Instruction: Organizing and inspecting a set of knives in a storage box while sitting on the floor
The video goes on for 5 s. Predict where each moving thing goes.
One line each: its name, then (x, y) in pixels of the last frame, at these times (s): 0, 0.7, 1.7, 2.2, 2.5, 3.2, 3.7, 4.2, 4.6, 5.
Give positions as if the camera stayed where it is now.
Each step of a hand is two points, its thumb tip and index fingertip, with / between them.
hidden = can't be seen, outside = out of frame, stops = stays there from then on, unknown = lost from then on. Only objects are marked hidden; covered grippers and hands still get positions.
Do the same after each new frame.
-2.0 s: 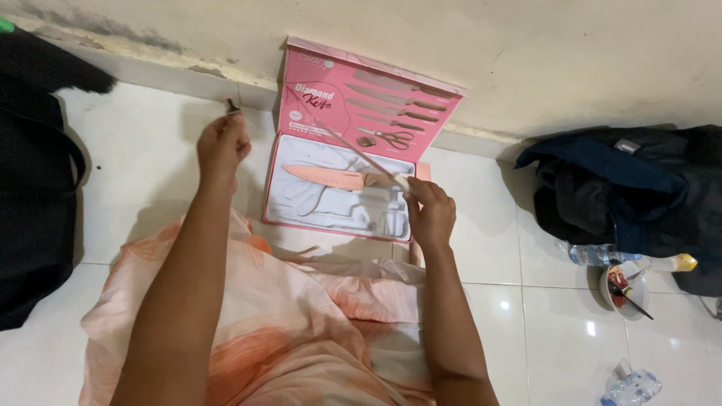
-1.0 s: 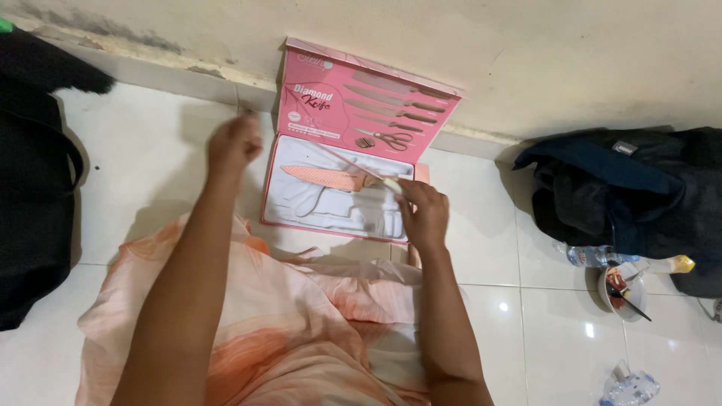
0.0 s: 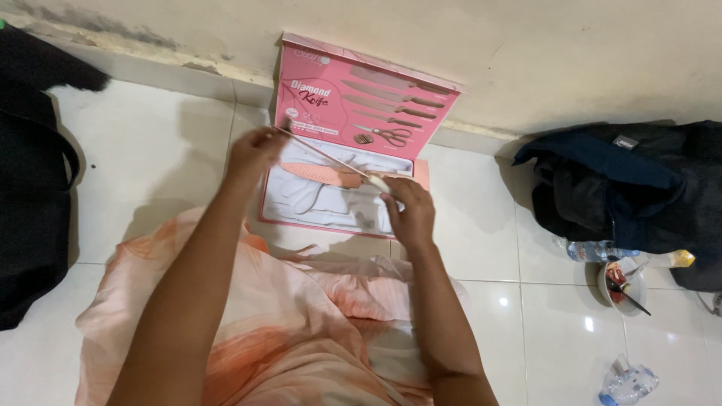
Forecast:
long pink knife with cream handle: (345, 166) (336, 161) (357, 163) (320, 169) (355, 166) (323, 165) (377, 165) (332, 162) (324, 167) (372, 159)
small pink and black knife sharpener: (278, 133) (325, 169) (314, 156) (319, 159) (275, 133) (324, 166) (244, 109) (324, 169) (314, 155) (259, 117)
left hand: (284, 139)/(280, 135) (332, 179)/(320, 169) (313, 164)/(310, 162) (320, 172)/(313, 173) (279, 139)/(273, 135) (331, 178)/(322, 167) (256, 126)/(254, 127) (329, 177)/(318, 166) (318, 167)/(309, 163) (265, 129)/(266, 132)
right hand: (383, 192)/(384, 181) (376, 193)/(381, 183) (384, 188)/(387, 180) (366, 194)/(366, 184) (394, 190)/(393, 181) (366, 193)/(369, 185) (408, 189)/(411, 181) (372, 192)/(377, 185) (367, 193)/(371, 185) (409, 186)/(409, 177)

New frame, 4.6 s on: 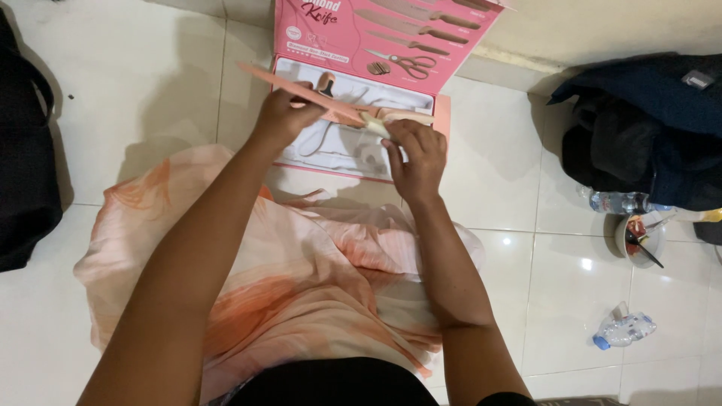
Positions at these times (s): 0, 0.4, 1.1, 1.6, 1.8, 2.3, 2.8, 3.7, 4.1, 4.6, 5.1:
long pink knife with cream handle: (334, 105) (390, 95) (345, 96) (333, 105) (329, 107) (358, 104) (365, 88) (343, 104) (395, 88) (345, 97) (338, 107)
small pink and black knife sharpener: (322, 89) (254, 38) (334, 105) (330, 96) (328, 95) (308, 69) (334, 101) (314, 80) (257, 42) (337, 108) (320, 86)
left hand: (326, 104)/(316, 98) (262, 54)/(263, 57) (340, 115)/(324, 99) (335, 112)/(327, 99) (333, 112)/(320, 99) (310, 86)/(309, 83) (333, 111)/(324, 99) (323, 84)/(317, 94) (266, 53)/(263, 56) (343, 119)/(330, 106) (323, 104)/(313, 90)
right hand: (384, 138)/(389, 128) (431, 130)/(433, 119) (392, 134)/(398, 123) (384, 138)/(387, 127) (381, 139)/(384, 128) (399, 133)/(401, 125) (402, 130)/(409, 121) (395, 136)/(397, 123) (432, 127)/(435, 118) (392, 132)/(397, 124) (386, 136)/(390, 127)

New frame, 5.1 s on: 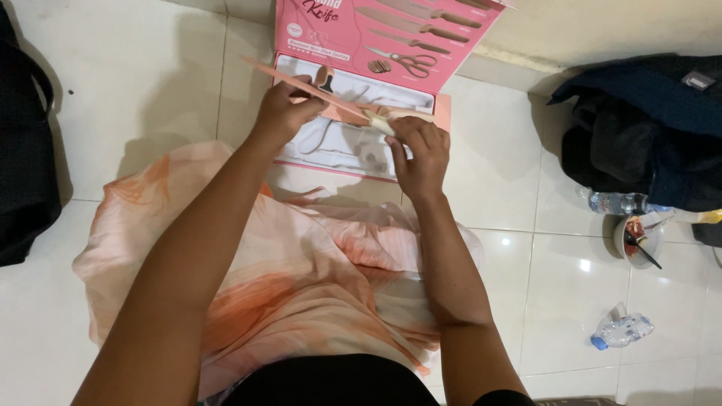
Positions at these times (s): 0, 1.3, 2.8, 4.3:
small pink and black knife sharpener: (322, 83) (324, 84) (330, 94) (332, 94)
left hand: (324, 102)/(315, 87) (327, 103)/(316, 90) (335, 111)/(325, 102) (341, 112)/(332, 102)

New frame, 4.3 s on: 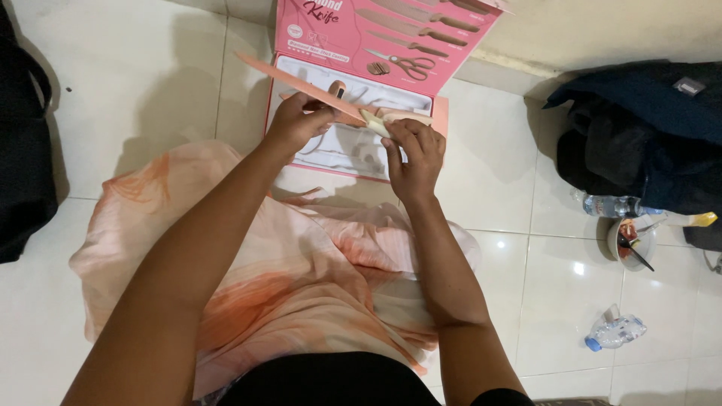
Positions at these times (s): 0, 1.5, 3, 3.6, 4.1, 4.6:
long pink knife with cream handle: (335, 103) (346, 95) (377, 85) (332, 104) (371, 100) (369, 92)
small pink and black knife sharpener: (333, 95) (339, 108) (294, 57) (331, 93) (279, 42) (337, 96)
left hand: (341, 113)/(332, 103) (346, 120)/(335, 105) (296, 69)/(294, 71) (335, 112)/(329, 107) (283, 66)/(282, 59) (336, 110)/(331, 97)
right hand: (384, 137)/(387, 126) (392, 134)/(397, 124) (416, 128)/(419, 116) (383, 138)/(386, 127) (413, 131)/(416, 122) (405, 129)/(409, 123)

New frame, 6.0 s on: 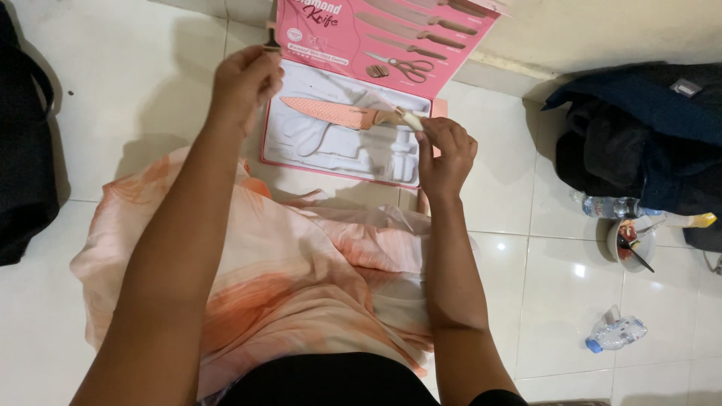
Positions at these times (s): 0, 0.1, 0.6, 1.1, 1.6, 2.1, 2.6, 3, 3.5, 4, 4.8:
long pink knife with cream handle: (376, 95) (383, 89) (337, 102) (345, 106) (375, 95) (344, 105) (362, 104) (370, 100) (362, 95) (349, 100) (353, 107)
small pink and black knife sharpener: (271, 42) (293, 58) (327, 91) (321, 82) (277, 43) (326, 90) (300, 60) (248, 22) (333, 98) (335, 104) (338, 101)
left hand: (280, 60)/(279, 60) (299, 76)/(298, 76) (330, 112)/(326, 110) (325, 101)/(317, 89) (282, 60)/(282, 57) (332, 103)/(329, 96) (303, 79)/(301, 70) (252, 39)/(253, 61) (331, 108)/(328, 113) (340, 116)/(330, 107) (341, 114)/(330, 100)
right hand: (421, 130)/(421, 122) (423, 130)/(425, 120) (387, 137)/(389, 129) (392, 136)/(394, 126) (421, 130)/(422, 123) (394, 137)/(394, 129) (405, 134)/(407, 127) (415, 131)/(416, 124) (401, 133)/(403, 124) (382, 143)/(394, 124) (373, 145)/(390, 126)

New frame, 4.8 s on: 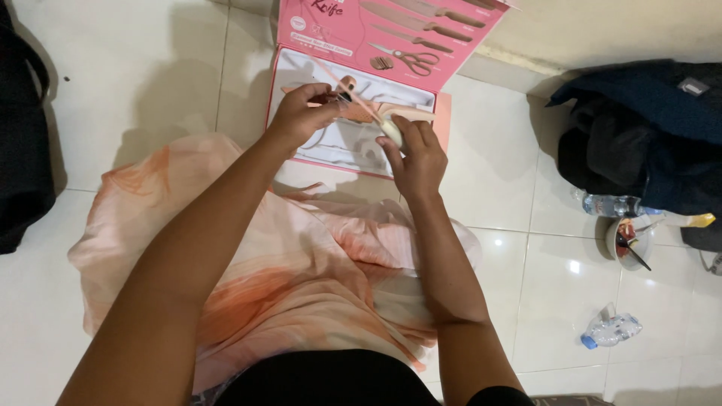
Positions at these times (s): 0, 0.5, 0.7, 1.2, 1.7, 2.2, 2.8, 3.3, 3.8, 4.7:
long pink knife with cream handle: (358, 99) (342, 106) (359, 103) (398, 91) (351, 108) (365, 102) (369, 100) (371, 101) (356, 103) (347, 108)
small pink and black knife sharpener: (342, 92) (350, 104) (321, 65) (311, 56) (338, 89) (283, 32) (327, 68) (329, 82) (323, 77) (336, 89)
left hand: (345, 107)/(333, 91) (354, 117)/(345, 103) (321, 83)/(323, 76) (312, 77)/(308, 64) (340, 104)/(327, 87) (284, 44)/(281, 44) (324, 79)/(325, 80) (331, 98)/(329, 83) (329, 95)/(326, 83) (338, 110)/(333, 106)
right hand: (377, 138)/(395, 119) (369, 143)/(383, 124) (384, 138)/(396, 120) (417, 129)/(427, 115) (378, 140)/(392, 125) (394, 134)/(405, 122) (394, 132)/(407, 120) (394, 132)/(407, 119) (386, 135)/(399, 122) (380, 139)/(392, 124)

